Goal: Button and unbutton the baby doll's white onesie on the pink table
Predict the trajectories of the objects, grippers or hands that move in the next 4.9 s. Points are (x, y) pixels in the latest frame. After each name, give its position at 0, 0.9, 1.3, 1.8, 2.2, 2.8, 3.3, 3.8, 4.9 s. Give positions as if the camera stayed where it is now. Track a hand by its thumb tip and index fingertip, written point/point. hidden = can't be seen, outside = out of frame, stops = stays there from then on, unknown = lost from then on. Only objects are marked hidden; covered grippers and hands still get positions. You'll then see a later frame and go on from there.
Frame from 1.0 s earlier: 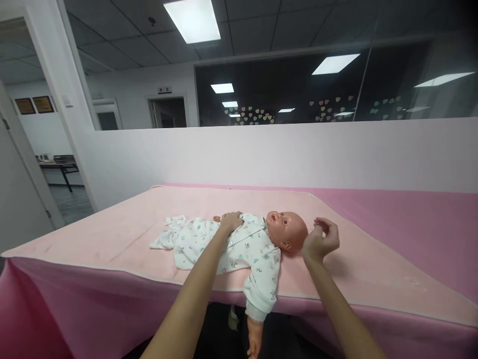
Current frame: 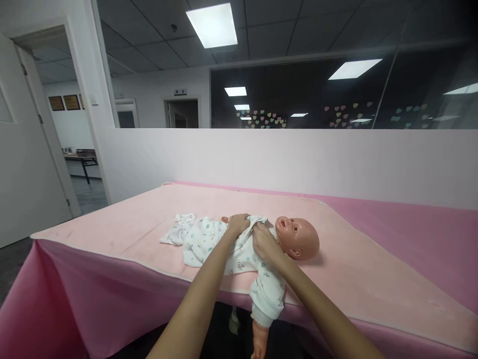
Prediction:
thermometer with blue end: hidden hidden (258, 195) (292, 239) (312, 274) (319, 278) stops
left hand: (248, 222)/(251, 217) (251, 222)/(251, 218) (251, 220)/(252, 216) (251, 220)/(252, 216) (252, 221)/(253, 217) (256, 221)/(261, 221) (264, 231)/(265, 230) (254, 220)/(255, 223) (260, 230)/(262, 230)
right hand: (255, 235)/(250, 233) (262, 223)/(257, 225) (283, 200)/(279, 198) (317, 246)/(313, 243) (335, 284)/(331, 284) (256, 236)/(254, 239) (263, 248)/(263, 253) (254, 231)/(252, 233) (265, 233)/(257, 231)

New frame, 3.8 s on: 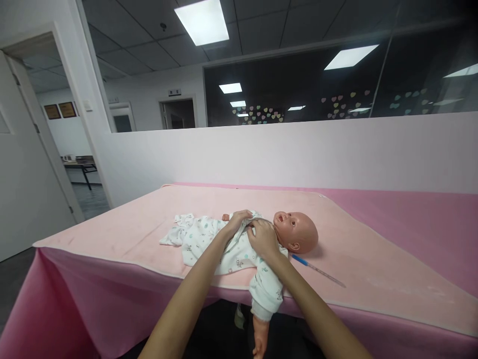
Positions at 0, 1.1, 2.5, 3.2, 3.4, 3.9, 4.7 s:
left hand: (252, 217)/(253, 220) (259, 227)/(260, 226) (259, 228)/(259, 228) (261, 230)/(260, 230) (261, 230)/(260, 230) (261, 232)/(262, 230) (244, 226)/(247, 221)
right hand: (252, 229)/(251, 230) (263, 230)/(255, 228) (263, 230)/(258, 225) (266, 229)/(259, 227) (266, 228)/(260, 226) (266, 229)/(260, 228) (249, 234)/(244, 236)

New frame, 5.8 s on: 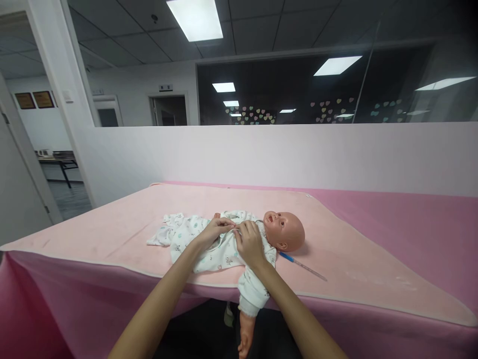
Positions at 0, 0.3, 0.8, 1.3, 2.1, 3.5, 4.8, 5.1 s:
left hand: (235, 227)/(237, 228) (236, 226)/(238, 227) (235, 227)/(239, 226) (237, 233)/(239, 229) (237, 233)/(237, 236) (217, 233)/(223, 232) (219, 234)/(223, 236) (220, 233)/(222, 236)
right hand: (237, 230)/(235, 231) (237, 230)/(234, 231) (237, 231)/(233, 230) (240, 232)/(234, 231) (243, 233)/(236, 231) (217, 245)/(215, 242) (223, 237)/(219, 237) (222, 238)/(219, 238)

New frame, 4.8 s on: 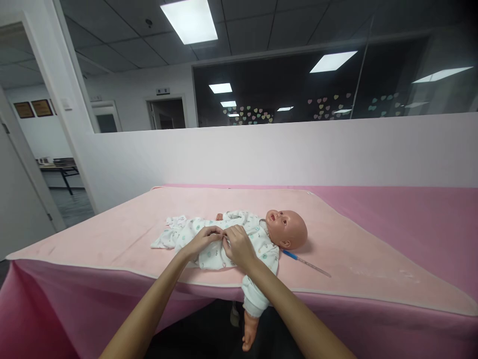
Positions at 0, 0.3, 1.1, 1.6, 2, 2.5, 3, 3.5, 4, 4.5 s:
left hand: (222, 235)/(226, 237) (223, 234)/(225, 237) (223, 232)/(227, 235) (222, 235)/(228, 234) (221, 236)/(227, 233) (222, 234)/(227, 233) (222, 233)/(227, 234) (221, 236)/(224, 239) (221, 237)/(219, 244) (215, 230)/(206, 244)
right hand: (226, 238)/(222, 237) (225, 239)/(223, 238) (224, 237)/(222, 238) (226, 236)/(222, 237) (228, 236)/(221, 235) (229, 236)/(221, 234) (226, 236)/(222, 235) (228, 236)/(221, 235) (228, 236)/(222, 235) (237, 230)/(232, 230)

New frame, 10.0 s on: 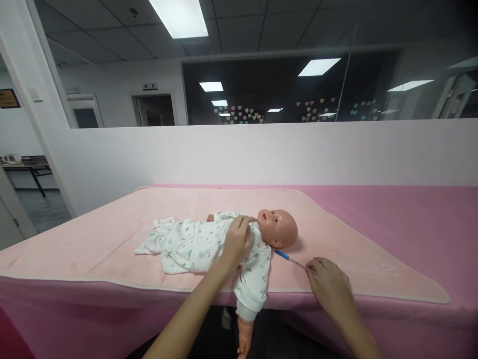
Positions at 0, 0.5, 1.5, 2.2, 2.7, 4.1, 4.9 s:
thermometer with blue end: (297, 263) (294, 258) (284, 251) (291, 259) (287, 257) (293, 262) (293, 262)
left hand: (249, 230)/(256, 225) (253, 235)/(258, 233) (251, 235)/(256, 235) (250, 230)/(256, 229) (245, 225)/(252, 222) (239, 225)/(241, 222) (231, 230)/(233, 230)
right hand: (311, 269)/(309, 270) (286, 251)/(292, 267) (271, 244)/(274, 257) (293, 253)/(293, 261) (284, 247)/(279, 247) (248, 225)/(241, 217) (239, 234)/(233, 229)

